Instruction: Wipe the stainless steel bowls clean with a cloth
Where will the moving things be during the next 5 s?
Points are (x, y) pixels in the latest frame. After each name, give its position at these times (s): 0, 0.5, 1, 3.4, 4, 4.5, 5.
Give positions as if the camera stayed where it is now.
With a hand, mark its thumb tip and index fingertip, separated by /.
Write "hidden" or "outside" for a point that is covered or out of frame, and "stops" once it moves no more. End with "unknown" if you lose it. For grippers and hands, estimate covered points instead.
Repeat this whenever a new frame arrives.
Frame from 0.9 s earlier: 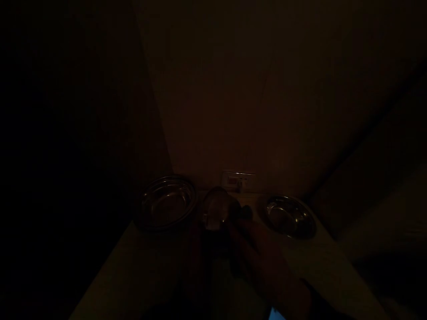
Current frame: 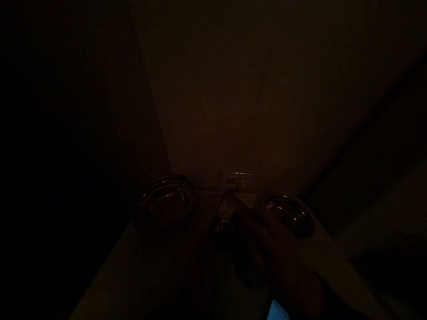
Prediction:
stainless steel bowl: (228, 222) (230, 224) (230, 222) (232, 219) (239, 222) stops
dark green cloth: (246, 247) (247, 247) (244, 245) (243, 232) (249, 244) stops
left hand: (216, 233)/(217, 222) (219, 237)/(221, 224) (220, 239)/(221, 226) (234, 243)/(235, 228) (238, 248)/(239, 233) stops
right hand: (245, 232)/(235, 216) (245, 228)/(237, 212) (243, 240)/(233, 225) (241, 241)/(228, 228) (248, 229)/(238, 214) (246, 232)/(236, 215) (248, 230)/(240, 215)

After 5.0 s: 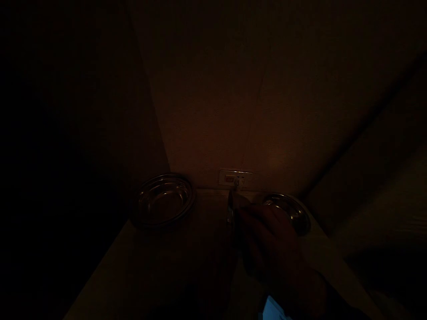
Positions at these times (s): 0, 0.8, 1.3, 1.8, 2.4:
stainless steel bowl: (236, 220) (229, 218) (229, 218) (225, 217) hidden
dark green cloth: (247, 244) (241, 236) (244, 241) (237, 234) (244, 242)
left hand: (236, 244)/(237, 231) (229, 240)/(230, 226) (229, 241)/(230, 228) (226, 238)/(227, 225) unknown
right hand: (245, 227)/(237, 212) (242, 231)/(233, 215) (242, 229)/(236, 214) (238, 234)/(231, 218) (245, 225)/(239, 211)

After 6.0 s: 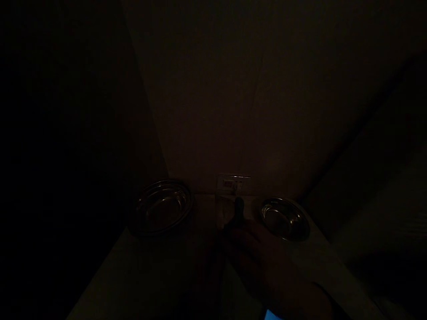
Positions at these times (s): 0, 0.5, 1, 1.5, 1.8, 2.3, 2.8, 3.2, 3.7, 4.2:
dark green cloth: (236, 231) (246, 245) (247, 249) (245, 248) (244, 249) (239, 239) (239, 246) (239, 247) (241, 246) (241, 241)
left hand: (230, 265)/(231, 241) (236, 257)/(238, 240) (236, 258)/(237, 241) (234, 257)/(237, 242) (233, 255)/(234, 239) (228, 254)/(229, 239) (225, 250)/(224, 234) (220, 240)/(221, 228) (224, 245)/(224, 232) (227, 246)/(227, 234)
right hand: (231, 247)/(219, 239) (246, 230)/(236, 214) (246, 228)/(238, 216) (244, 232)/(234, 218) (247, 225)/(240, 215) (238, 239)/(228, 225) (238, 238)/(229, 222) (238, 234)/(230, 219) (241, 233)/(235, 218) (241, 236)/(232, 222)

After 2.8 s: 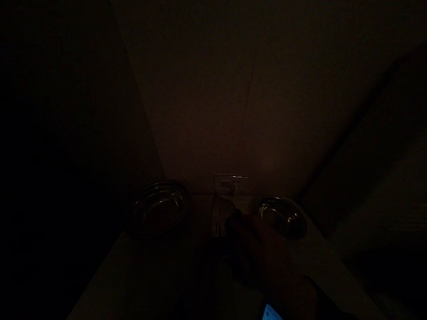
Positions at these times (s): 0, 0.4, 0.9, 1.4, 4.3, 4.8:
stainless steel bowl: (222, 224) (221, 223) (227, 225) (229, 225) (233, 221) (232, 221)
dark green cloth: (237, 246) (237, 247) (240, 245) (239, 241) (243, 235) (242, 236)
left hand: (223, 251)/(222, 235) (218, 240)/(219, 228) (223, 245)/(222, 232) (225, 247)/(225, 235) (230, 250)/(229, 235) unknown
right hand: (236, 238)/(227, 222) (236, 234)/(228, 219) (239, 232)/(232, 218) (239, 236)/(230, 222) (236, 248)/(222, 235) (236, 244)/(223, 230)

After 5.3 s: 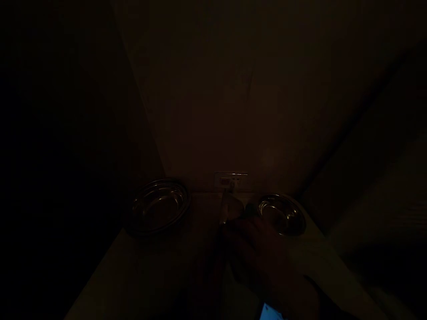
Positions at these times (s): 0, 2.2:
right hand: (235, 239)/(225, 226) (228, 244)/(216, 237)

